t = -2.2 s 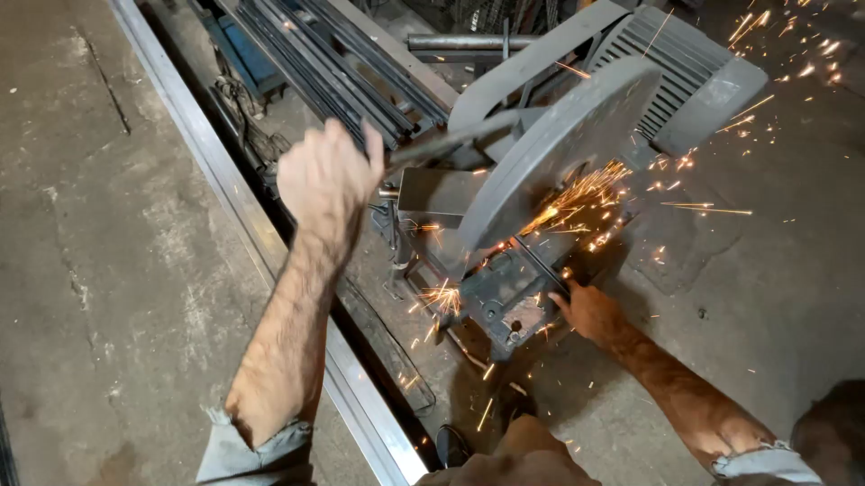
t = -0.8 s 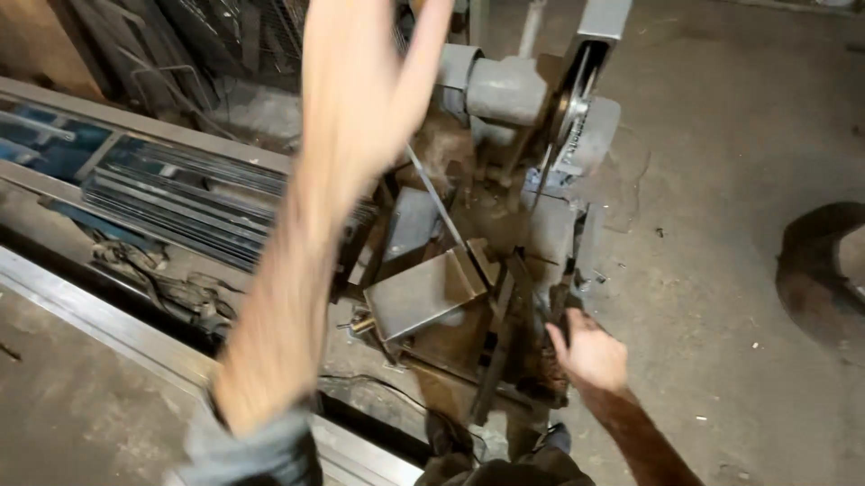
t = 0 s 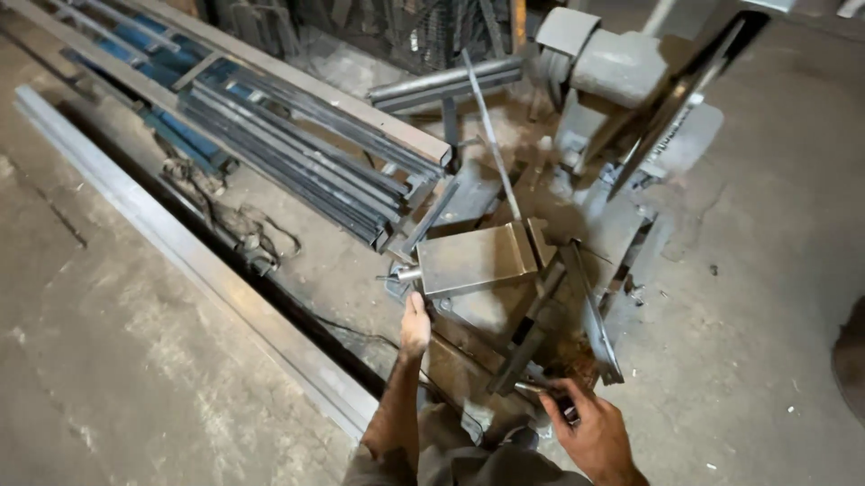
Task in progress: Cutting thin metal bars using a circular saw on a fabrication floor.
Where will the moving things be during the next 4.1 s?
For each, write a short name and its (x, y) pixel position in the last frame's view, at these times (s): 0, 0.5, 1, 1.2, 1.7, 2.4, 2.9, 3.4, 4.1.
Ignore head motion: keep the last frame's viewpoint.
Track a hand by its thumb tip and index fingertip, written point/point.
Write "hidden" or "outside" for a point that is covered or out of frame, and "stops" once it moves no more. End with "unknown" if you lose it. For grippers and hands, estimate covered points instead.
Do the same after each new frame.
metal vise crank handle: (408, 275) (389, 263) (329, 224) (335, 222) (345, 217) (365, 217) (371, 218) (379, 234) (377, 193)
left hand: (418, 295)/(424, 294) (410, 278)/(430, 296) (378, 252)/(381, 255) (391, 261)/(389, 255) (392, 215)/(388, 227) (387, 245)/(396, 229) (396, 263)/(393, 258) (392, 263)/(388, 258) (416, 201)/(421, 206)
right hand: (546, 401)/(554, 386) (483, 355)/(495, 347) (386, 316)/(409, 283) (395, 319)/(404, 309) (394, 299)/(401, 297) (402, 293)/(403, 307) (396, 290)/(413, 299) (383, 292)/(406, 284) (392, 239)/(396, 263)

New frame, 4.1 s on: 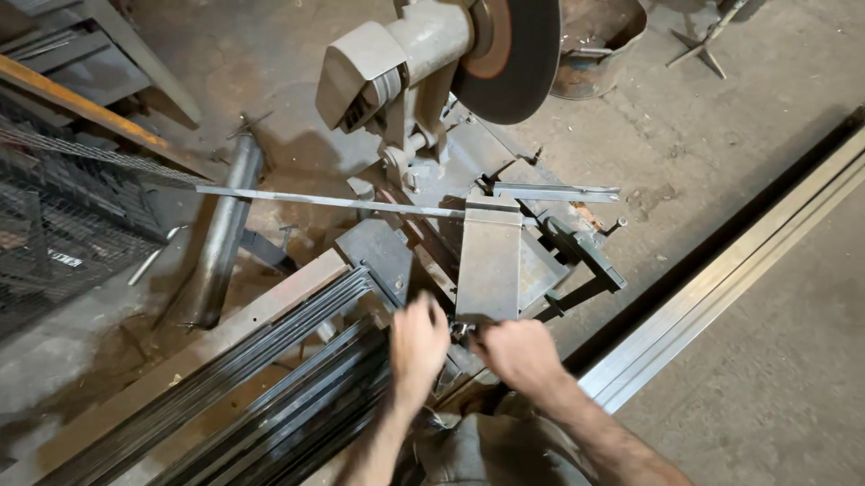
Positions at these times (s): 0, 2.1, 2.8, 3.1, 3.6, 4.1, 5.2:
long thin metal bar: (358, 204) (170, 96) (430, 282) (260, 357) (222, 347) (225, 348) hidden
left hand: (433, 302)/(432, 301) (233, 102)/(159, 82) (431, 278)/(399, 280) (281, 338)/(263, 339) (226, 338)/(226, 334) (212, 339)/(217, 324) (263, 353)/(262, 349)
right hand: (473, 345)/(500, 351) (582, 448)/(593, 447) (508, 394)/(518, 385) (532, 401)/(542, 381) (516, 385)/(524, 380) (520, 386)/(529, 384) (504, 380)/(516, 374)

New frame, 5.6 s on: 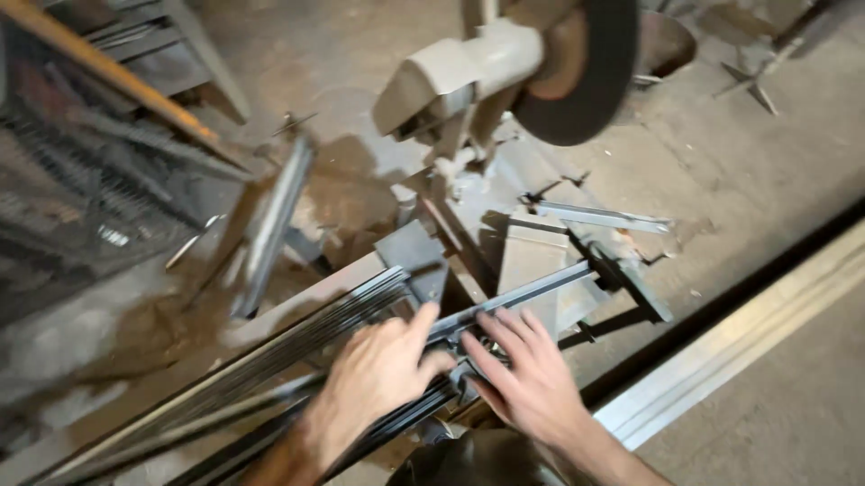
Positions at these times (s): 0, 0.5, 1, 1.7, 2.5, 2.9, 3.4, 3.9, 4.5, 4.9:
long thin metal bar: (345, 375) (378, 248) (382, 233) (382, 233) (411, 228) (418, 228) (426, 229) (426, 231) stops
metal vise crank handle: (518, 363) (518, 363) (518, 363) (518, 363) (518, 363) (518, 363) (518, 363) (504, 382) (499, 390) (508, 396)
left hand: (450, 359)/(414, 323) (448, 246)/(446, 240) (447, 243)/(428, 244) (452, 250)/(428, 251) (543, 261)/(546, 256) (548, 265)/(549, 258) (547, 265)/(550, 260) (544, 267)/(548, 262) (546, 271)/(549, 266) (549, 271)/(552, 266)
right hand: (472, 378)/(466, 332) (548, 359)/(556, 327) (595, 426)/(613, 413) (589, 461)/(604, 453) (602, 435)/(621, 430) (569, 411)/(589, 399) (516, 376)/(533, 368) (508, 389)/(510, 410) (492, 390)/(459, 397) (503, 407)/(490, 402)

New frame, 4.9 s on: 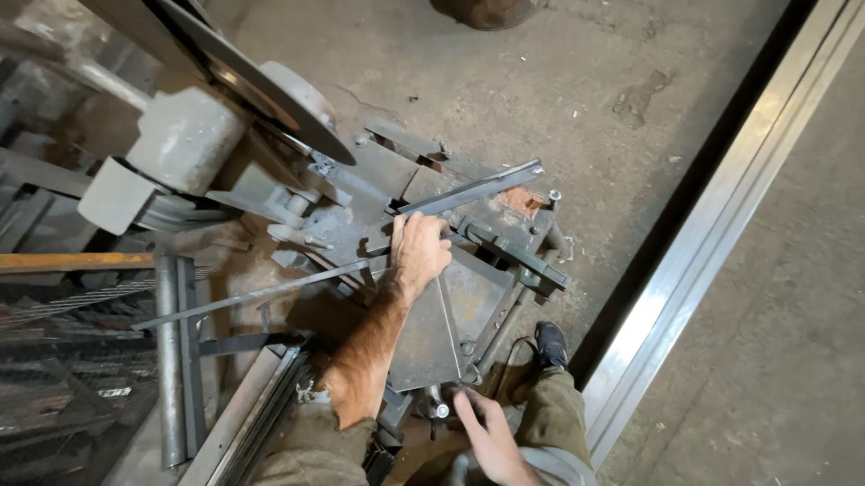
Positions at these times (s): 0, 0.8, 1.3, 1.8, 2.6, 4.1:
metal vise crank handle: (439, 408) (435, 407) (432, 402) (428, 403) (430, 408) (422, 406)
right hand: (458, 404)/(450, 400) (450, 393)/(440, 413) (444, 408)/(472, 384) (414, 412)/(458, 397) (428, 392)/(415, 411) (429, 398)/(403, 402)

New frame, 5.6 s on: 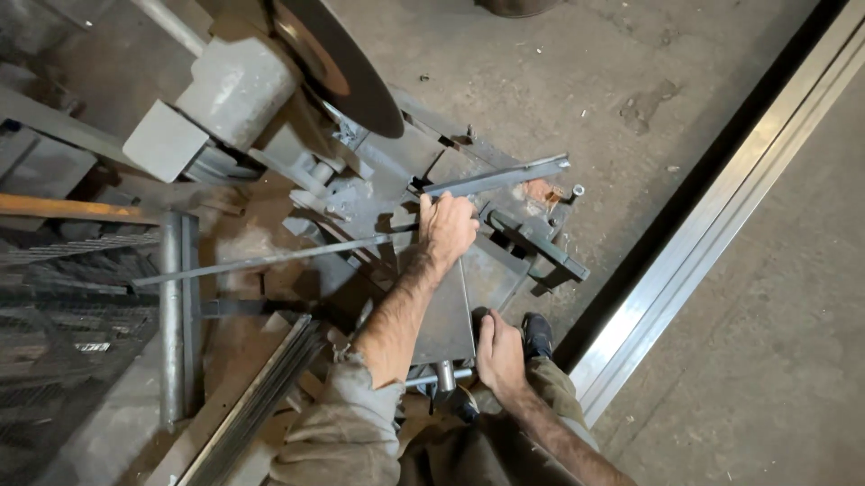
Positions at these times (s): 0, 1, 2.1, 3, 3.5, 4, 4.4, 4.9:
grey circular saw head: (304, 40) (304, 40) (304, 40) (304, 40) (304, 40) outside outside outside
short metal angle piece: (496, 178) (496, 178) (496, 178) (527, 138) (526, 101) (569, 63) (595, 36) (531, 67)
long thin metal bar: (308, 252) (275, 221) (275, 221) (275, 221) (275, 221) (275, 221) (275, 221) hidden
metal vise crank handle: (446, 377) (455, 359) hidden (404, 336) stops
left hand: (477, 224)/(474, 219) (449, 393)/(446, 345) (450, 336)/(443, 317) (492, 342)/(486, 345) (406, 368)/(404, 371) outside outside (380, 156)/(340, 172)
right hand: (490, 318)/(491, 311) (509, 313)/(500, 313) unknown

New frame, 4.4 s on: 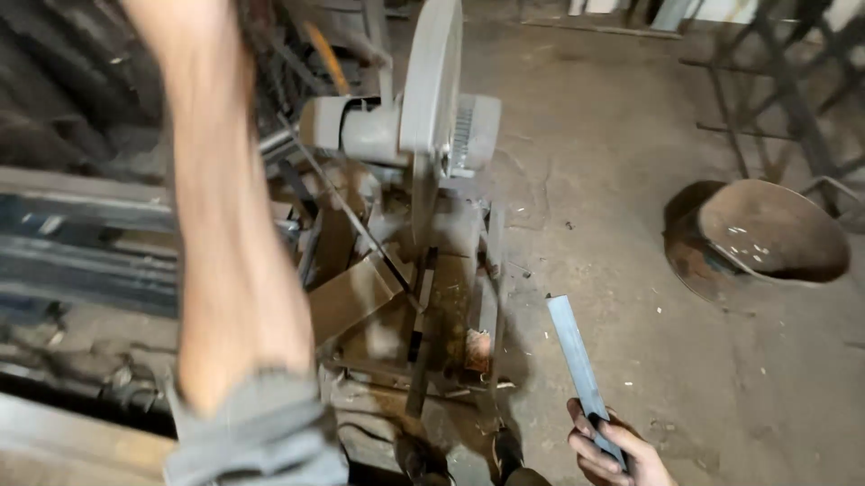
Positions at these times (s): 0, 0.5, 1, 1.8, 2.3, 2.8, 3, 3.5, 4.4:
grey circular saw head: (432, 101) (408, 191) (416, 214) (418, 200) (424, 196) (427, 200) (429, 201) (428, 200) (429, 193)
short metal angle piece: (587, 381) (554, 337) (518, 322) (485, 291) stops
left hand: (190, 11)/(255, 65) (176, 257)/(179, 239) (235, 349)/(228, 338) (261, 317)/(256, 362) (285, 307)/(279, 352) (287, 295)/(287, 351) (287, 295)/(285, 346) (282, 296)/(289, 345) (278, 290)/(288, 341)
right hand: (606, 422)/(587, 427) (563, 357)/(558, 345) (536, 341)/(523, 317) (502, 285)/(514, 304) (496, 285)/(509, 300) (493, 286)/(508, 300) (494, 286)/(509, 301) (494, 284)/(510, 300) (506, 293)/(488, 276)

